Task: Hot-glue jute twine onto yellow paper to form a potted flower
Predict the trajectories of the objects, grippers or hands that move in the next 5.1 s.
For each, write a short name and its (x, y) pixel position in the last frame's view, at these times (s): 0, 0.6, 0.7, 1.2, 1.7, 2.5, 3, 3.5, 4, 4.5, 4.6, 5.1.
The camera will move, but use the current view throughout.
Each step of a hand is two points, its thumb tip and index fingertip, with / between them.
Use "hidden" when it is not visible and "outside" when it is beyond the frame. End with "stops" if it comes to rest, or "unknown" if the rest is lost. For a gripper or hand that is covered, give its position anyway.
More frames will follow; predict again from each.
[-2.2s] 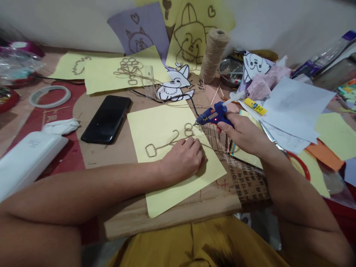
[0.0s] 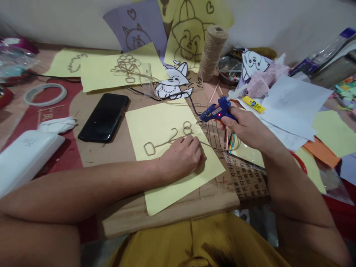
blue hot glue gun: (219, 111) (218, 114) (220, 114) (232, 94) (234, 98) (232, 103) stops
loose strand of jute twine: (207, 145) (207, 145) (207, 145) (208, 145) (208, 144) (200, 125) (194, 122) stops
left hand: (203, 154)/(196, 148) (203, 153)/(196, 147) (203, 153)/(196, 147) (204, 154)/(197, 147) (204, 154)/(196, 147) (188, 125)/(187, 128) (186, 127)/(186, 129) (184, 126)/(187, 126) (184, 128)/(189, 128) stops
right hand: (222, 117)/(222, 124) (221, 122)/(218, 121) (223, 121)/(220, 122) (232, 92)/(233, 106) (231, 100)/(235, 102) (205, 123)/(204, 125) (197, 119)/(196, 123) stops

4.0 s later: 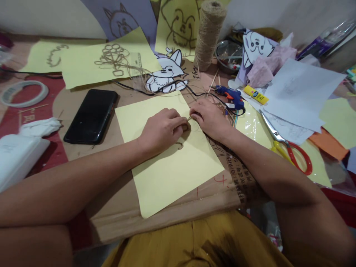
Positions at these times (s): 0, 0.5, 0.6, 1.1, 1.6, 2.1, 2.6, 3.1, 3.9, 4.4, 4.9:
right hand: (192, 114)/(189, 118) (193, 115)/(190, 119) (193, 115)/(189, 119) (193, 115)/(189, 119) (195, 117)/(190, 120) (196, 119)/(192, 122) (195, 120)/(192, 123) (195, 121)/(192, 124) (197, 121)/(192, 123) (199, 124)/(198, 124) (202, 119)/(197, 122)

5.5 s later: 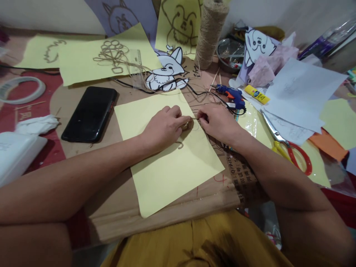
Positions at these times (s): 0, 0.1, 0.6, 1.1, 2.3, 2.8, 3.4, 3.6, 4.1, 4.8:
yellow paper with twine potted flower: (167, 147) (167, 147) (167, 147) (167, 147) (167, 147) (167, 147) (167, 147) (167, 147) (172, 145) (180, 145)
loose strand of jute twine: (195, 118) (195, 118) (194, 119) (193, 118) (189, 118) (187, 119) (193, 119) (195, 123) (199, 126) (199, 126)
left hand: (177, 125)/(188, 122) (177, 125)/(189, 121) (177, 125)/(189, 121) (177, 124)/(188, 119) (176, 123)/(183, 118) (174, 122)/(179, 121) (177, 117)/(180, 116) (174, 106)/(176, 102) (166, 106)/(164, 94) (169, 112)/(162, 102)
right hand: (203, 118)/(197, 121) (203, 118)/(197, 121) (202, 121)/(197, 123) (202, 122)/(196, 125) (198, 120)/(190, 119) (196, 121)/(188, 123) (201, 115)/(198, 116) (198, 125)/(200, 121) (198, 137)/(201, 126) (204, 141)/(209, 128)

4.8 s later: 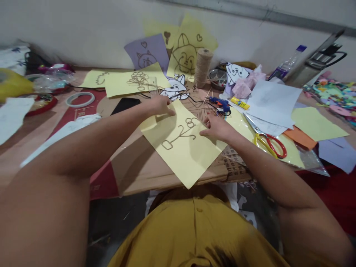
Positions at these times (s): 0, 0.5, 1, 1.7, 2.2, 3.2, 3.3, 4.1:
loose strand of jute twine: (198, 121) (200, 116) (195, 115) (187, 113) (186, 114) (184, 114) stops
left hand: (175, 115)/(170, 109) (163, 111)/(163, 114) unknown
right hand: (201, 134)/(204, 125) (208, 123)/(206, 123) (204, 116)/(201, 115) (191, 111)/(189, 113) (191, 114)/(189, 116) (188, 119)/(186, 119) stops

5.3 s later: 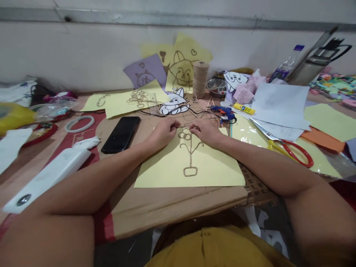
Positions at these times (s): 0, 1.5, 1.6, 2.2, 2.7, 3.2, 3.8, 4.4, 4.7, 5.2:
blue hot glue gun: (225, 112) (225, 112) (225, 112) (225, 112) (225, 112) (224, 109) (226, 91) (225, 86) (212, 102) (206, 115)
loose strand of jute twine: (186, 128) (187, 126) (187, 126) (188, 127) (203, 135) (203, 135) (202, 135) (201, 132) (201, 132) (198, 131)
left hand: (174, 128)/(180, 128) (175, 130)/(180, 128) (175, 130)/(180, 128) (187, 134)/(193, 127) (187, 133)/(190, 134) (186, 133)/(189, 134) (185, 134)/(188, 134) (186, 134)/(186, 136) stops
right hand: (191, 130)/(189, 131) (191, 131)/(190, 130) (192, 132)/(189, 128) (189, 134)/(190, 135) (228, 101)/(230, 105) (228, 110)/(229, 114) (222, 108)/(224, 98) (221, 100)/(226, 96) (210, 115)/(210, 108) (207, 125)/(205, 121)

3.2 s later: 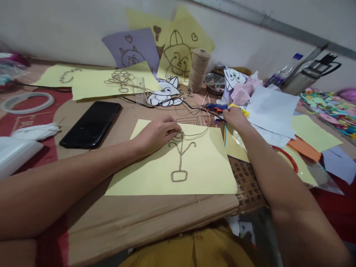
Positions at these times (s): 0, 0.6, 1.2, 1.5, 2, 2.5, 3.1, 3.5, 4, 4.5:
blue hot glue gun: (219, 109) (228, 89) (231, 84) (212, 99) (203, 114) (201, 116) stops
left hand: (177, 131)/(181, 132) (176, 132)/(179, 132) (177, 132)/(177, 134) (178, 132)/(177, 134) (178, 133)/(176, 135) stops
right hand: (223, 111)/(223, 115) (221, 108)/(223, 97) (222, 99)/(228, 95) (207, 114)/(208, 106) (202, 124)/(200, 119) (202, 125)/(200, 120) (200, 126)/(197, 120) (202, 126)/(200, 122) stops

